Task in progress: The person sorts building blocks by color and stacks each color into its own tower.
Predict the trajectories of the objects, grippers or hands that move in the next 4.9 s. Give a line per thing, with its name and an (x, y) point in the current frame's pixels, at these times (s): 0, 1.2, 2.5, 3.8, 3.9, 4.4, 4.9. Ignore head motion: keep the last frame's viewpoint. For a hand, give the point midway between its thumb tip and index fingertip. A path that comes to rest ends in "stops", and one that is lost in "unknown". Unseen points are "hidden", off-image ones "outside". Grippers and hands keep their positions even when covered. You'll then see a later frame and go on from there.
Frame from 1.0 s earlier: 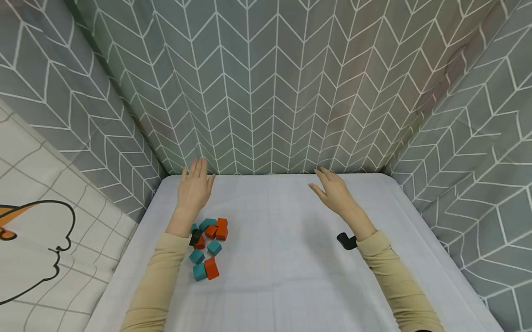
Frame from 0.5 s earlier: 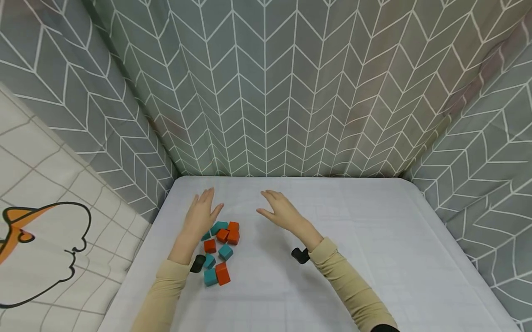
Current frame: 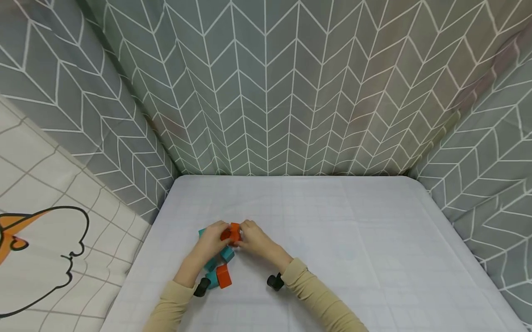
orange cube block: (234, 238) (234, 238) (307, 182) (321, 262) stops
left hand: (229, 237) (230, 243) (301, 188) (318, 269) (318, 269) (317, 268) (297, 227)
right hand: (233, 240) (233, 243) (303, 189) (318, 270) stops

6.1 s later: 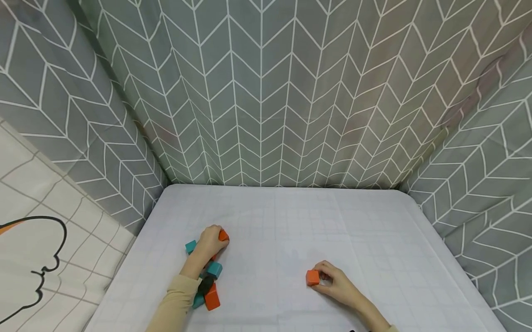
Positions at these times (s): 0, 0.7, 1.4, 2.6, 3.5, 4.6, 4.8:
orange cube block: (224, 236) (224, 236) (240, 215) (299, 276) (303, 276) stops
left hand: (222, 240) (223, 240) (242, 220) (303, 284) (306, 283) (243, 212) (222, 229)

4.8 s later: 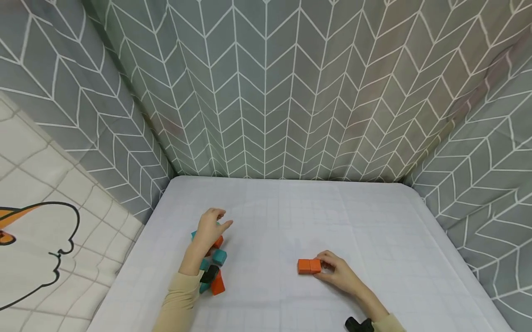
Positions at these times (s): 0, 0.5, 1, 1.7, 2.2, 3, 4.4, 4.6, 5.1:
orange cube block: (219, 242) (217, 240) (215, 242) (215, 238) (215, 201) (289, 229) (317, 263) stops
left hand: (226, 219) (216, 243) (214, 249) (214, 244) (214, 206) (291, 235) (315, 271) stops

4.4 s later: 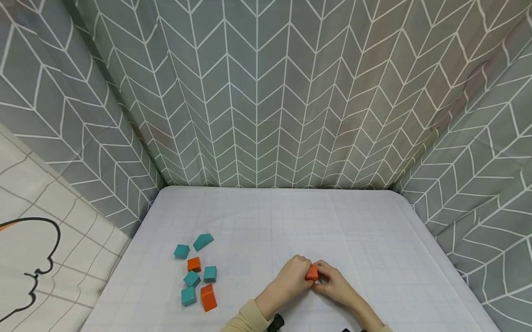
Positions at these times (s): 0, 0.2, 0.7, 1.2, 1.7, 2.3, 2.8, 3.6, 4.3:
left hand: (309, 281) (309, 281) (310, 280) (315, 246) (257, 219) (197, 257) (194, 265) stops

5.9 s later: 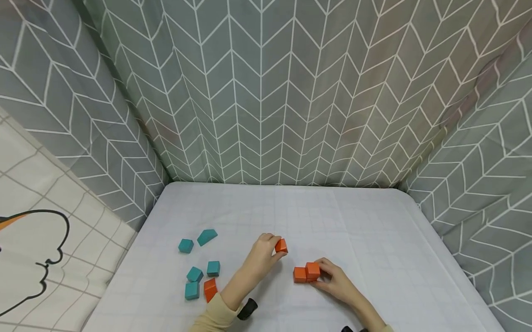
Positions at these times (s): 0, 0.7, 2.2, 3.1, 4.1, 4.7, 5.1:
orange cube block: (281, 246) (300, 266) stops
left hand: (282, 250) (301, 270) (301, 270) (214, 261) (214, 287) (209, 291) (207, 295)

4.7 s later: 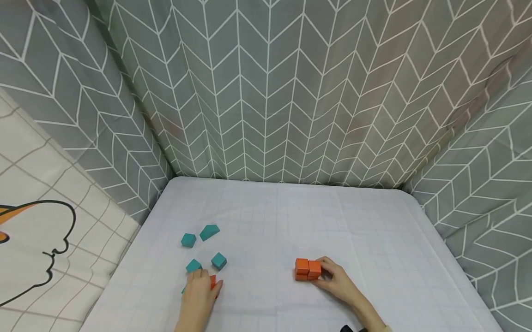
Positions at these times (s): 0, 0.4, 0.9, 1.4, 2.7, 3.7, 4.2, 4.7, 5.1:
orange trapezoid block: (213, 282) (212, 284) (214, 284) (219, 259) (305, 257) (313, 266) (313, 266) (313, 266) (310, 263)
left hand: (211, 285) (209, 290) (211, 289) (217, 262) (307, 261) (313, 271) (313, 271) (314, 269) (314, 258)

